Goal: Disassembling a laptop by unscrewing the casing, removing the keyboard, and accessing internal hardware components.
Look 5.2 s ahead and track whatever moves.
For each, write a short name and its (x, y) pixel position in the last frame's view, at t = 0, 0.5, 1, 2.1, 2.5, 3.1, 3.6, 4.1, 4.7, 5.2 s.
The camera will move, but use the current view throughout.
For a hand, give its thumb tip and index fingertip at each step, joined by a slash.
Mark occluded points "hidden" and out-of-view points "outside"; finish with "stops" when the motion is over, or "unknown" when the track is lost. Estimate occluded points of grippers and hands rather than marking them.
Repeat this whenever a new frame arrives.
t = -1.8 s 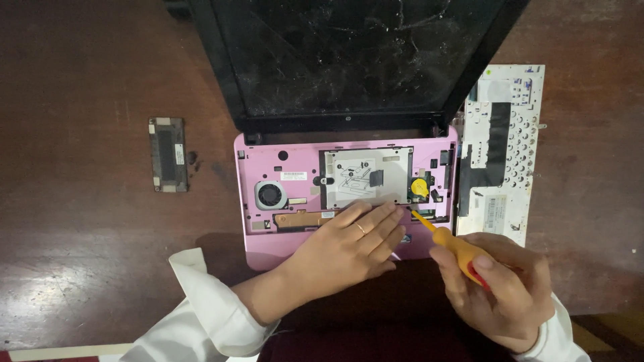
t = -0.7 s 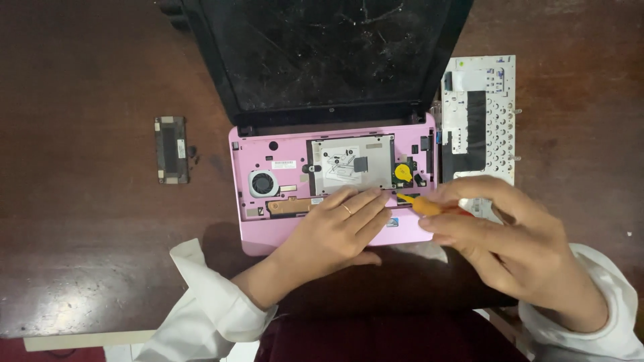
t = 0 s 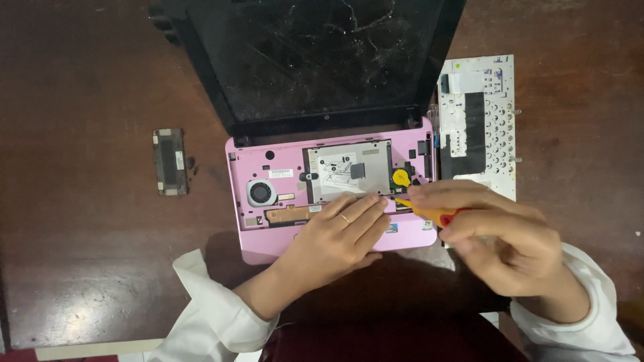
yellow screwdriver with red cap: (431, 213) (431, 210) (443, 206) (432, 211) (437, 213) (447, 202) (442, 210) (450, 220) (465, 213) (505, 198)
left hand: (380, 248)/(385, 219) (381, 249)/(386, 219) (381, 249)/(387, 220) (382, 250)/(386, 220) (381, 248)/(386, 219) (382, 250)/(387, 219) (391, 255)/(389, 219) (385, 203)/(376, 210) (397, 199)/(389, 196) (395, 197)/(390, 204)
right hand: (457, 241)/(438, 239) (458, 223)/(445, 217) (469, 218)/(454, 207) (447, 233)/(444, 224) (455, 235)/(446, 223) (472, 221)/(462, 200) (454, 231)/(458, 217) (488, 237)/(473, 248) (503, 231)/(488, 225) (536, 213)/(538, 195)

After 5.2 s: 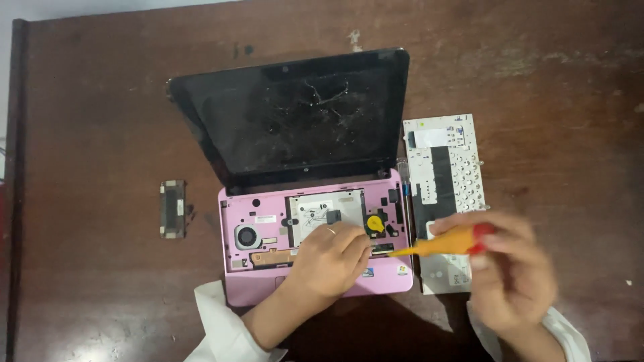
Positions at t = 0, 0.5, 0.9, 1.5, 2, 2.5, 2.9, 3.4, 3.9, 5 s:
yellow screwdriver with red cap: (449, 242) (387, 273) (374, 256) (357, 259) (355, 256) (346, 248) (348, 250) (385, 303) (380, 290) (369, 286)
tiny black screw: (370, 252) (369, 263) (404, 252) (452, 237) (438, 228) (438, 228) (437, 227) hidden hidden hidden
left hand: (367, 241)/(363, 247) (369, 261)/(374, 260) (369, 279)/(367, 244) (359, 276)/(360, 239) (358, 271)/(356, 234) (352, 266)/(343, 228) (352, 269)/(345, 230) (375, 315)/(375, 290) (323, 289)/(328, 272) (318, 284)/(327, 270)
right hand: (477, 257)/(475, 240) (374, 272)/(372, 259) (376, 271)/(372, 261) (455, 243)/(454, 244) (448, 232)/(448, 225) (447, 231)/(446, 224) (450, 231)/(452, 221) (383, 323)/(373, 287) (360, 310)/(397, 307) (353, 265)/(360, 279)

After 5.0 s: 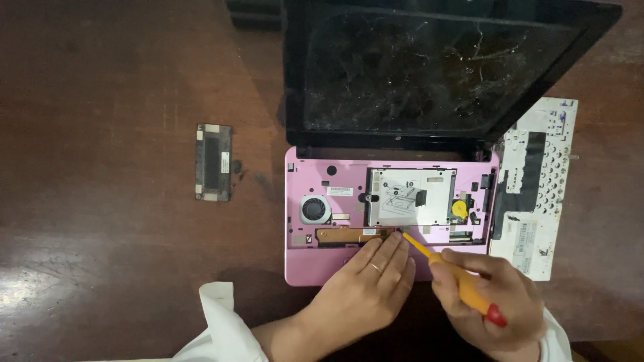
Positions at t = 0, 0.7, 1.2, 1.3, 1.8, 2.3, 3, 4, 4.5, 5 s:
yellow screwdriver with red cap: (461, 284) (435, 277) (434, 281) (431, 280) (429, 281) (449, 278) (471, 266) (469, 277) (467, 271) (481, 257)
tiny black screw: (399, 230) hidden hidden hidden hidden (400, 239) (411, 241) (417, 242) (409, 243) (419, 238)
left hand: (405, 277)/(410, 260) (411, 276)/(423, 256) (420, 274)/(426, 259) (415, 269)/(426, 258) (419, 277)/(418, 261) (411, 284)/(415, 265) (418, 290)/(397, 244) (397, 285)/(396, 243) (399, 285)/(397, 247) (403, 279)/(399, 247)
right hand: (443, 259)/(443, 272) (418, 248)/(434, 279) (417, 249)/(433, 276) (417, 252)/(432, 277) (414, 263)/(433, 283) (436, 291)/(446, 307) (495, 300)/(477, 273) (475, 299)/(468, 280) (495, 296)/(477, 272) (497, 288)/(485, 260)

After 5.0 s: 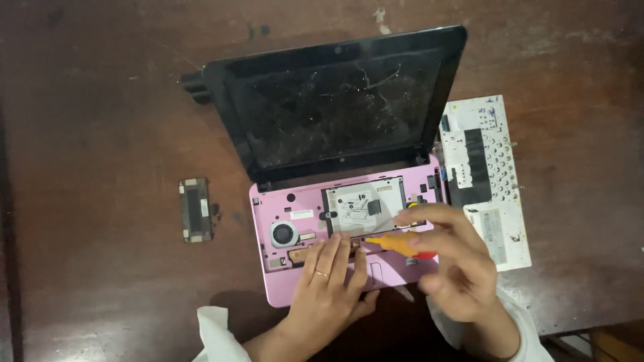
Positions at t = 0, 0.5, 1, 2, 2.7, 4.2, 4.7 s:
yellow screwdriver with red cap: (402, 244) (396, 257) (397, 264) (400, 246) (403, 244) (392, 271) (393, 269)
tiny black screw: (362, 239) (367, 243) (363, 245) (362, 250) (360, 238) (369, 256) (369, 251)
left hand: (377, 284)/(362, 253) (379, 285)/(360, 249) (366, 259)/(354, 249) (366, 240)/(349, 234) (381, 241)/(351, 240) (372, 267)/(368, 258) (369, 272)/(365, 259)
right hand: (420, 268)/(407, 246) (408, 273)/(398, 252) (420, 287)/(399, 262) (417, 257)/(410, 234) (414, 258)/(420, 231) (376, 266)/(368, 245) (381, 259)/(373, 246)

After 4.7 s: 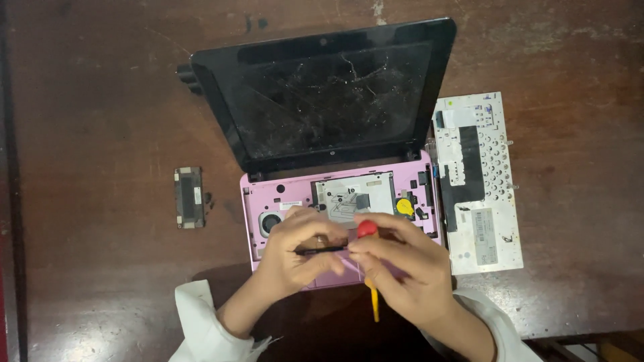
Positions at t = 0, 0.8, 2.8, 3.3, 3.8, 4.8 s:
yellow screwdriver with red cap: (370, 263) (353, 233) (342, 299) (334, 265) (324, 262) (286, 273)
tiny black screw: (348, 244) (480, 217) hidden hidden hidden hidden
left hand: (346, 265)/(345, 253) (364, 271)/(365, 266) (298, 300)/(283, 257) (255, 241)/(256, 237) (251, 238)/(257, 231) (242, 238)/(255, 237)
right hand: (359, 253)/(352, 240) (483, 220)/(484, 219) (361, 305)/(326, 270) (353, 272)/(326, 250) (327, 269)/(327, 251) (263, 269)/(241, 272)

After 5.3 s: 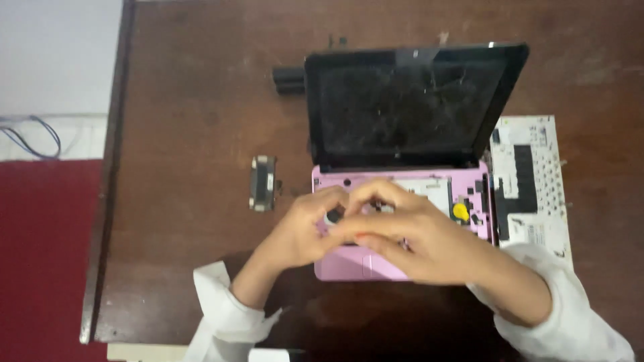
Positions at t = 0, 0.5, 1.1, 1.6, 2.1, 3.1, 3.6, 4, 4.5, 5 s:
yellow screwdriver with red cap: (360, 236) (361, 226) (368, 221) (359, 222) (362, 217) (361, 231) (360, 235) (358, 218) (360, 238) (363, 222)
left hand: (362, 228)/(356, 221) (382, 245)/(377, 222) (366, 230)/(371, 226) (361, 227)/(363, 217) (354, 219)/(366, 217) (360, 227)/(371, 217) (373, 231)/(353, 224) (368, 232)/(360, 220) (369, 230)/(358, 226) (358, 238)/(358, 193)
right hand: (364, 235)/(330, 232) (371, 234)/(335, 219) (360, 236)/(335, 194) (366, 227)/(342, 208) (376, 225)/(351, 202) (362, 243)/(345, 222) (365, 236)/(345, 223) (359, 244)/(342, 225) (365, 245)/(345, 226) (373, 237)/(355, 214)

